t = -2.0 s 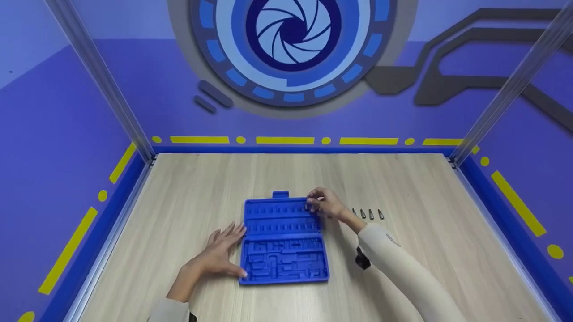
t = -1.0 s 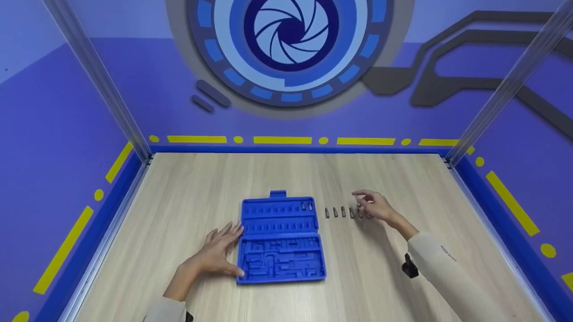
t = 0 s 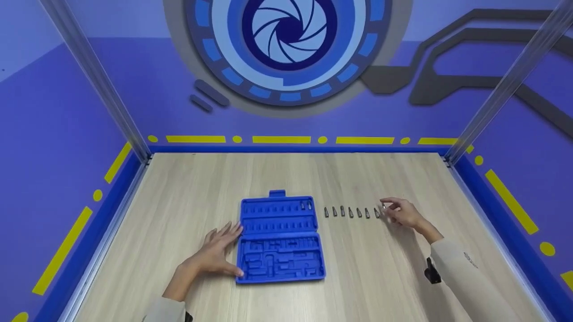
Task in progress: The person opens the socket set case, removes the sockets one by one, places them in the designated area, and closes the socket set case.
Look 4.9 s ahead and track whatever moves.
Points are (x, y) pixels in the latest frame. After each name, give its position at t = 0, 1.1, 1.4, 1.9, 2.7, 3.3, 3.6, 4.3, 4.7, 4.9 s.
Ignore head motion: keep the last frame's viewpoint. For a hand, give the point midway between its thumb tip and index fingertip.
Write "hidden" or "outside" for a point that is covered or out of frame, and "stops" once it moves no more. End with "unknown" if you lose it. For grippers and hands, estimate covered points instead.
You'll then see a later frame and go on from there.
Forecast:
right hand: (385, 209) (387, 212) (382, 204) (345, 200) (309, 206) stops

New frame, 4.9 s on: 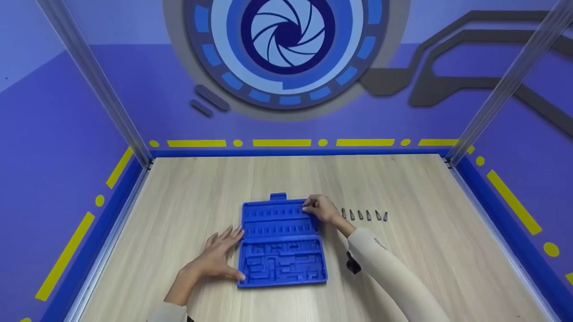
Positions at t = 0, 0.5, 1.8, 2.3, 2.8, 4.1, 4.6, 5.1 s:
small metal bit socket: (304, 207) (313, 201) (386, 201) (392, 211) (392, 214) hidden (392, 216) (392, 216)
right hand: (307, 211) (316, 203) (388, 206) (393, 214) (392, 217) (363, 208) (332, 205) (318, 209)

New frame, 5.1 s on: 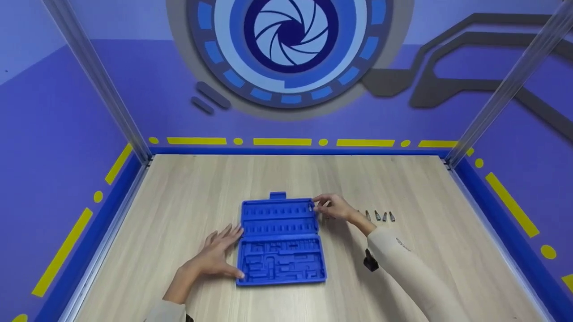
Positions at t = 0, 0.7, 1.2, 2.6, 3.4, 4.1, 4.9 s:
small metal bit socket: (311, 207) (312, 205) (312, 203) (312, 202) (313, 198) (340, 192) (374, 194)
right hand: (318, 208) (312, 208) (313, 209) (314, 206) (315, 200) (343, 193) (377, 196)

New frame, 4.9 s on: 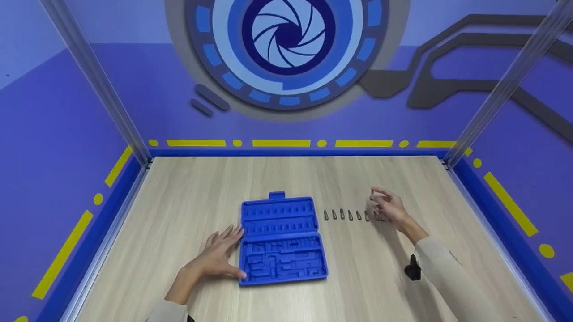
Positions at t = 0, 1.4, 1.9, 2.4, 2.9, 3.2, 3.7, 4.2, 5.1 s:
small metal bit socket: (372, 194) (397, 215) stops
right hand: (375, 196) (398, 217) (398, 218) (398, 215) (375, 210) (361, 212) (334, 216) (318, 219) (315, 199)

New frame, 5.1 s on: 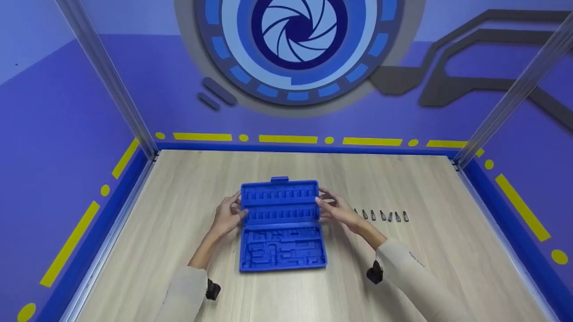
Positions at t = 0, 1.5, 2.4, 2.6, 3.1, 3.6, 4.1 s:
left hand: (248, 203) (249, 227) (255, 225) (256, 221) (259, 217) stops
right hand: (321, 197) (321, 225) (320, 226) (319, 221) (299, 216) (292, 220) (292, 220)

